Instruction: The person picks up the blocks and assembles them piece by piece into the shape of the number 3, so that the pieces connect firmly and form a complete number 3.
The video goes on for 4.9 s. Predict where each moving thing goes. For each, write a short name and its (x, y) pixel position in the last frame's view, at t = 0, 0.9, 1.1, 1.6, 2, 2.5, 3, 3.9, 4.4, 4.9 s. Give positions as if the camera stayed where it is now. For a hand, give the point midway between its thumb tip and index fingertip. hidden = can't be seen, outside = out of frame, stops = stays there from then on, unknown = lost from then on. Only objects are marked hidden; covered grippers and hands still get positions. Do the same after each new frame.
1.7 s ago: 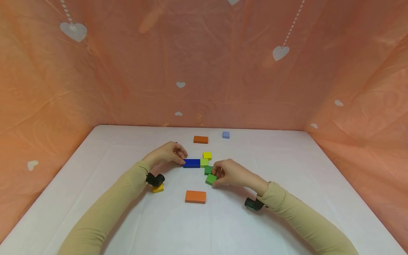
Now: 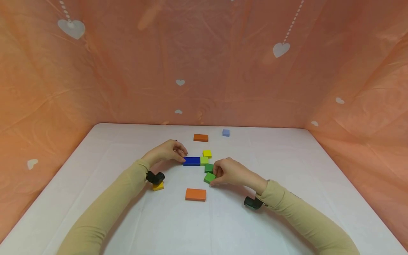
left hand: (183, 158) (183, 158) (183, 158) (183, 158) (183, 158) (183, 158) (177, 157) (162, 175) (159, 182) (158, 185)
right hand: (210, 182) (211, 182) (211, 183) (211, 182) (211, 182) (212, 179) (208, 175) (196, 188) (194, 192) (193, 196)

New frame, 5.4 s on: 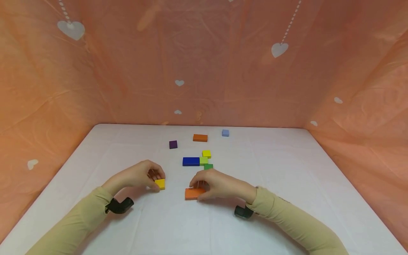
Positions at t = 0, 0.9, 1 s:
golden yellow square block: (160, 184) (171, 184) (174, 184)
left hand: (159, 185) (171, 184) (173, 184)

